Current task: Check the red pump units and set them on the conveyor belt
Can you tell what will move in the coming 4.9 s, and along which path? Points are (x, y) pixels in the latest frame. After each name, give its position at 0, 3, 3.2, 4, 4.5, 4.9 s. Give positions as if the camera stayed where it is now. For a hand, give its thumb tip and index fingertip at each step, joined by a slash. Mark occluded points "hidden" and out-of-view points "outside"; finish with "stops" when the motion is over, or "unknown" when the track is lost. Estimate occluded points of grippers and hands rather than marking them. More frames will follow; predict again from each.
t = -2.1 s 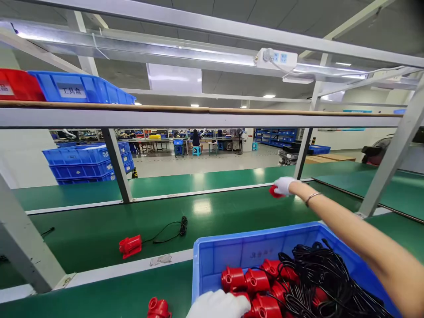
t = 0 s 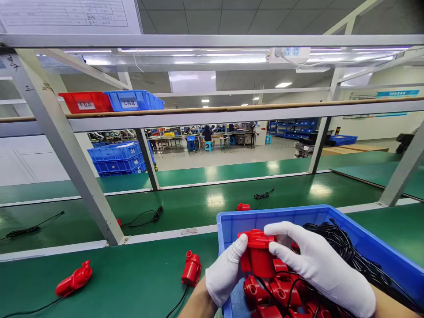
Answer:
red pump with black cord: (258, 253) (278, 202) stops
red pump with black cord: hidden hidden hidden (239, 232) (257, 236) (263, 251)
left hand: (245, 233)/(264, 236) (245, 236)/(246, 225) (245, 236)/(243, 223) (222, 233)/(237, 222) (247, 236)/(254, 224) (255, 264)/(258, 226)
right hand: (270, 242)/(264, 236) (239, 244)/(240, 239) unknown

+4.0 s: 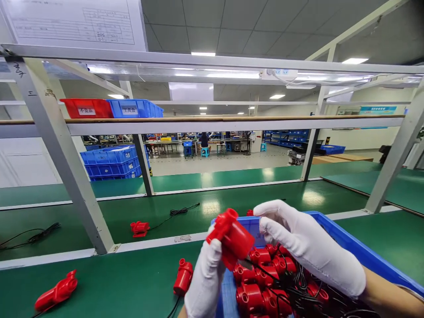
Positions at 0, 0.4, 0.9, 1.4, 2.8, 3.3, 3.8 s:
red pump with black cord: (232, 237) (249, 241) (255, 255) (254, 249) (311, 148) (287, 182) (275, 207)
left hand: (216, 237)/(230, 227) (240, 240)/(247, 229) (246, 266)/(250, 231) (258, 268)/(241, 229) (263, 283)/(262, 260) unknown
right hand: (258, 223)/(255, 223) (257, 258)/(248, 244) (262, 280)/(252, 242) (269, 264)/(261, 235) (331, 139)/(314, 153) (282, 176)/(285, 176) (265, 194)/(269, 194)

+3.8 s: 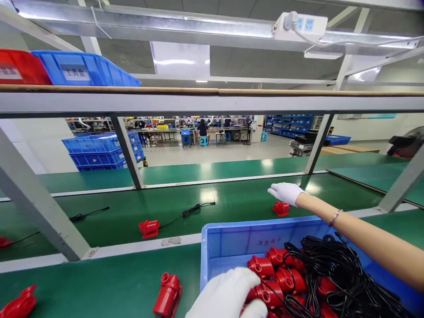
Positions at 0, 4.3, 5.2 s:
red pump with black cord: hidden (267, 303) (236, 297)
left hand: (256, 307)/(260, 282) (251, 281)/(251, 273) (228, 259)/(234, 256)
right hand: (268, 193)/(273, 192) (316, 312)/(313, 298) (229, 302)/(233, 281)

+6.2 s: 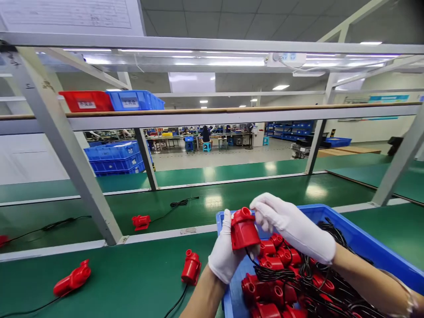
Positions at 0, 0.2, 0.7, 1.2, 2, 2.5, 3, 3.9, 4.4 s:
red pump with black cord: (244, 230) (235, 231) (249, 228) (225, 214) (209, 205) stops
red pump with black cord: hidden hidden hidden (258, 244) (258, 244) (254, 230) (241, 238) (263, 224) (274, 177)
left hand: (229, 210)/(252, 218) (225, 210)/(250, 216) (237, 241)/(232, 204) (172, 207)/(182, 191) (183, 206)/(198, 194) (241, 222)/(236, 208) (227, 213)/(261, 228) (248, 261)/(216, 223) (217, 222)/(201, 200)
right hand: (255, 206)/(254, 216) (263, 215)/(262, 226) (255, 245)/(264, 256) unknown

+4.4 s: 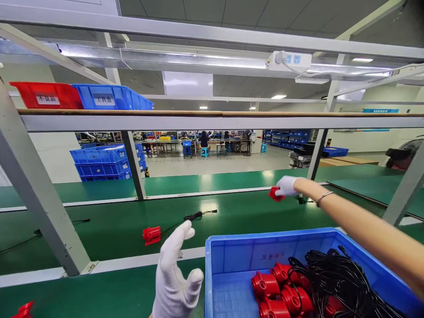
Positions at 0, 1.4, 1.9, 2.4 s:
red pump with black cord: (277, 193) (241, 246) stops
red pump with black cord: (265, 284) (271, 311) outside outside
left hand: (201, 273)/(180, 236) (261, 303)/(267, 273) (224, 262)/(292, 307) (205, 266)/outside
right hand: (272, 184)/(277, 185) (276, 281)/(280, 282) (293, 297)/(277, 291) (291, 312)/(276, 303)

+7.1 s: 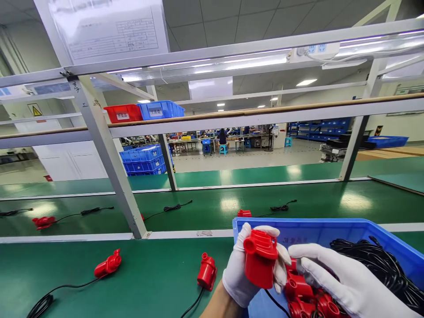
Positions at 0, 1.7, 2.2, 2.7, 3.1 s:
red pump with black cord: (260, 257) (297, 279) (295, 252) (291, 247) (290, 243)
left hand: (246, 222)/(278, 234) (290, 278)/(271, 233) (295, 279)/(286, 237) (298, 272)/(281, 250) (291, 260)/(280, 250)
right hand: (300, 263)/(286, 256) (321, 316)/(291, 278) (316, 237)/(304, 274) (314, 241)/(289, 260) (307, 237)/(301, 273)

